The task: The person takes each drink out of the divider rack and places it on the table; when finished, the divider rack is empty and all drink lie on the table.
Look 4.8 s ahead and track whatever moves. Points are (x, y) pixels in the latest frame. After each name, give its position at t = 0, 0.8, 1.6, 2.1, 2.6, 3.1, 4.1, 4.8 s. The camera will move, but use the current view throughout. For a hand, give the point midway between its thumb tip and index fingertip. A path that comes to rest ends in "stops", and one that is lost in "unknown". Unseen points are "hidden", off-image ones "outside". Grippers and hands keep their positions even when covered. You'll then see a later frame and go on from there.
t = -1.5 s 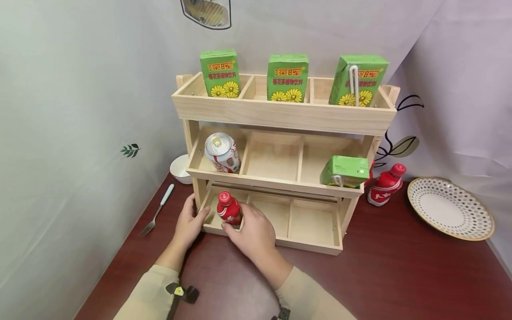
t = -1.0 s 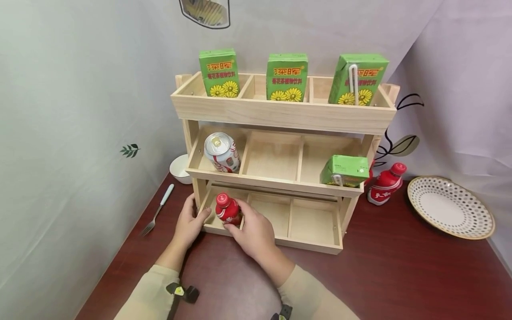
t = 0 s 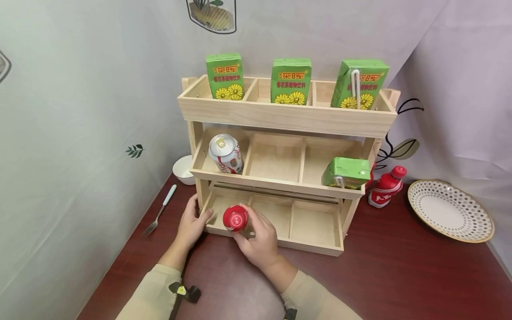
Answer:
small red drink bottle: (236, 219) (244, 228) (264, 247) (272, 261) (289, 265) (306, 265) (336, 263) (347, 262)
right hand: (231, 219) (241, 229) (261, 250) (268, 265) (286, 271) (303, 271) (334, 269) (345, 268)

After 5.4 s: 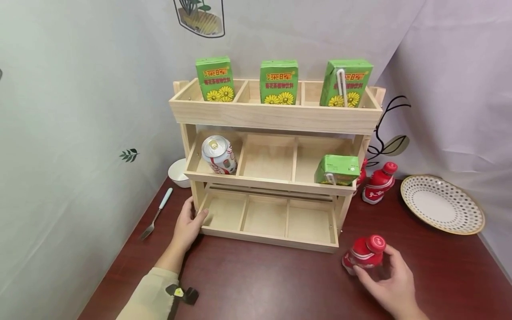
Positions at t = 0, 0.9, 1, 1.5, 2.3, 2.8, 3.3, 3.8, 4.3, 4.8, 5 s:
small red drink bottle: (364, 253) (371, 227) (370, 224) (364, 209) (360, 197) (359, 191) (359, 187) (359, 186) stops
right hand: (365, 261) (372, 234) (372, 232) (365, 217) (359, 205) (356, 199) (356, 195) stops

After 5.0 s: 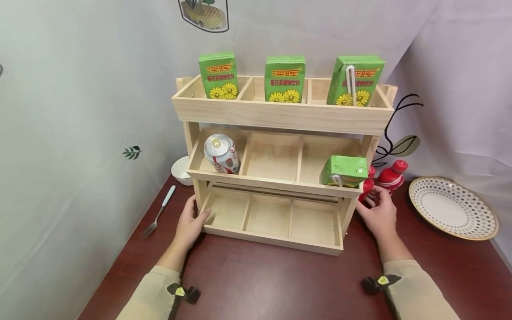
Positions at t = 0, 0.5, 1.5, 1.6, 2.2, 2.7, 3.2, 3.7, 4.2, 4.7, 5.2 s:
green chrysanthemum tea carton: (344, 172) (344, 172) (344, 172) (344, 172) (344, 172) (344, 171) (346, 170) (350, 170) (377, 170) (414, 184) (409, 203)
right hand: (362, 194) (380, 189) (390, 179) (386, 178) (360, 168) (348, 174) (352, 173) (358, 172) (390, 170) (430, 187) (422, 202)

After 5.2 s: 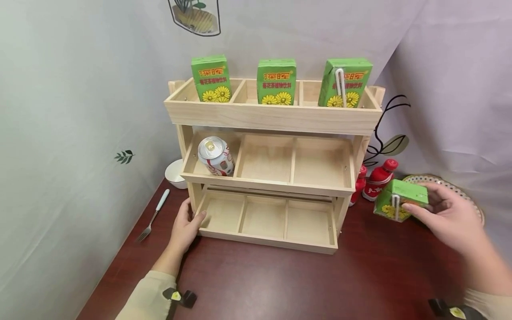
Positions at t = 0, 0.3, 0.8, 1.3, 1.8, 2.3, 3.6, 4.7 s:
green chrysanthemum tea carton: (400, 200) (391, 208) (382, 210) (382, 203) (381, 199) (380, 197) (378, 194) (372, 193)
right hand: (411, 199) (399, 206) (388, 207) (388, 201) (388, 196) (389, 193) (392, 190) (367, 193)

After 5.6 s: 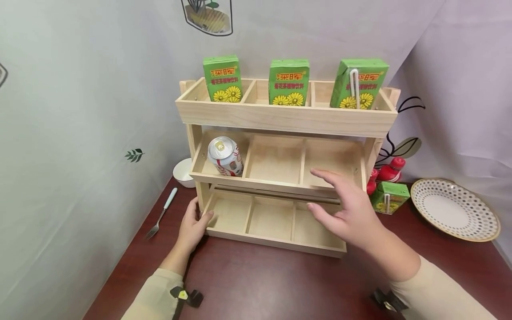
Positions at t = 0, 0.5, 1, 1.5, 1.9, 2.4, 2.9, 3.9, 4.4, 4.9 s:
silver soda can: (226, 156) (226, 156) (226, 156) (226, 156) (225, 155) (224, 155) (226, 157) (236, 158) (252, 189) (276, 222)
right hand: (310, 189) (291, 181) (270, 173) (243, 163) (228, 158) (218, 154) (218, 157) (228, 160) (247, 191) (274, 224)

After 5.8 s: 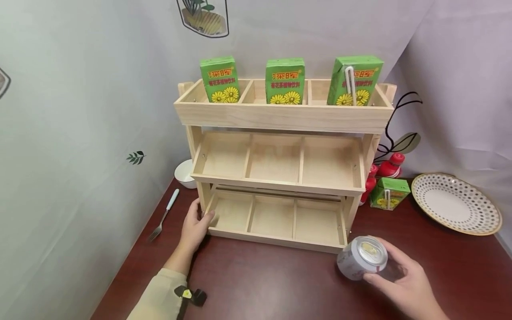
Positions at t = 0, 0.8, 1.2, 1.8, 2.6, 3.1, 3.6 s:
silver soda can: (362, 258) (380, 249) (378, 236) (370, 221) stops
right hand: (369, 262) (389, 251) (384, 237) (375, 223) (373, 220) stops

